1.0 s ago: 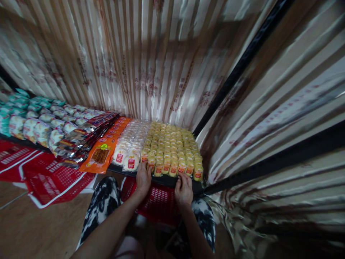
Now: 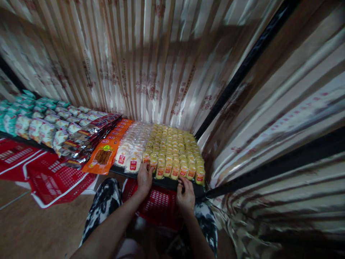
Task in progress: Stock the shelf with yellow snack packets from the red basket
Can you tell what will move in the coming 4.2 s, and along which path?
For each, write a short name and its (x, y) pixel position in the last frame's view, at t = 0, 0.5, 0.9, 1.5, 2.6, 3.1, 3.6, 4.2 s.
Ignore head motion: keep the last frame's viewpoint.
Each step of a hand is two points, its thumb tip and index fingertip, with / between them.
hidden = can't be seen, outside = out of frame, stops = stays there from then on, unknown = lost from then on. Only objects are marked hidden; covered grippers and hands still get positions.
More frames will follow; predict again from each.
yellow snack packet with red label: (160, 171) (160, 171) (160, 171) (159, 171) (181, 186) (181, 187) (181, 187) (159, 174)
left hand: (151, 168)/(151, 166) (150, 167)/(150, 165) (150, 168)/(150, 166) (156, 175)/(156, 174) (180, 187)/(180, 187) (178, 188)/(179, 189) (179, 188)/(179, 188) (158, 176)/(157, 174)
right hand: (181, 185)/(179, 178) (162, 181)/(163, 172) (156, 175)/(167, 165) (170, 182)/(181, 174) (192, 182)/(191, 181) (193, 181)/(192, 180) (194, 185)/(192, 182) (179, 188)/(177, 183)

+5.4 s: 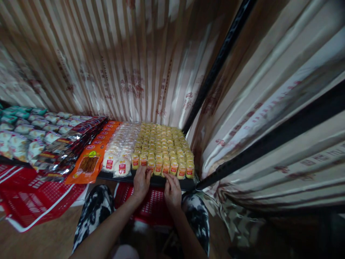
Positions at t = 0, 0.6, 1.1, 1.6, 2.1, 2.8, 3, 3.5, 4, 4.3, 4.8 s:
left hand: (149, 171)/(151, 171) (147, 178)/(151, 173) (149, 182)/(154, 170) (113, 188)/(119, 183) (96, 207)/(97, 208) (111, 182)/(116, 174) (115, 180)/(119, 173) (114, 174)/(119, 170) (113, 171)/(118, 167) (114, 170)/(118, 166) (108, 166)/(112, 160)
right hand: (169, 182)/(164, 174) (178, 183)/(183, 172) (165, 189)/(167, 178) (163, 207)/(164, 195) (149, 230)/(152, 216) (122, 181)/(123, 174) (117, 181)/(119, 174) (121, 177)/(123, 169) (124, 177)/(124, 170) (121, 173)/(121, 164) (119, 166)/(124, 161)

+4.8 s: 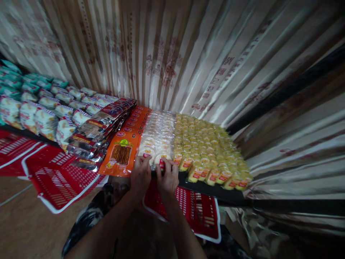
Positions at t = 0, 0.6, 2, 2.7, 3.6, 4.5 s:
left hand: (147, 164)/(150, 157) (149, 159)/(148, 149) (149, 159)/(151, 153) (160, 164)/(162, 160) stops
right hand: (160, 166)/(163, 159) (158, 163)/(164, 158) (161, 164)/(164, 157) (148, 141)/(150, 132) (149, 130)/(155, 123) (148, 126)/(154, 120)

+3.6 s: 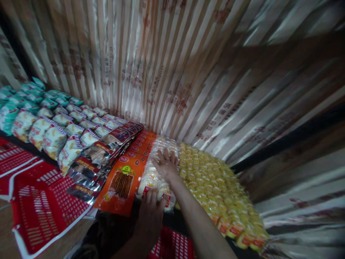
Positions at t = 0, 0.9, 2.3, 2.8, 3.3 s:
right hand: (153, 159)/(159, 151) (152, 154)/(158, 147) (154, 144)/(158, 140) (158, 157)/(162, 150) (155, 164)/(160, 156)

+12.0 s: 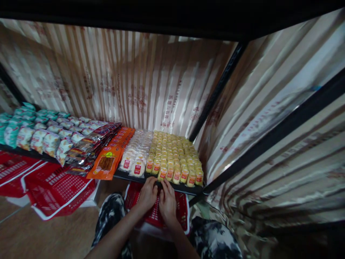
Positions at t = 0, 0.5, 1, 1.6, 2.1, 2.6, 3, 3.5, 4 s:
left hand: (154, 187)/(157, 180) (157, 185)/(160, 177) (158, 185)/(161, 178) (156, 183)/(160, 176) (159, 178)/(160, 175) (157, 179)/(158, 176) (146, 173)/(147, 170) (147, 171)/(147, 169) (148, 171)/(148, 169)
right hand: (164, 191)/(161, 181) (165, 190)/(162, 180) (165, 191)/(161, 182) (165, 189)/(162, 177) (166, 186)/(162, 176) (165, 187)/(162, 177) (152, 184)/(150, 174) stops

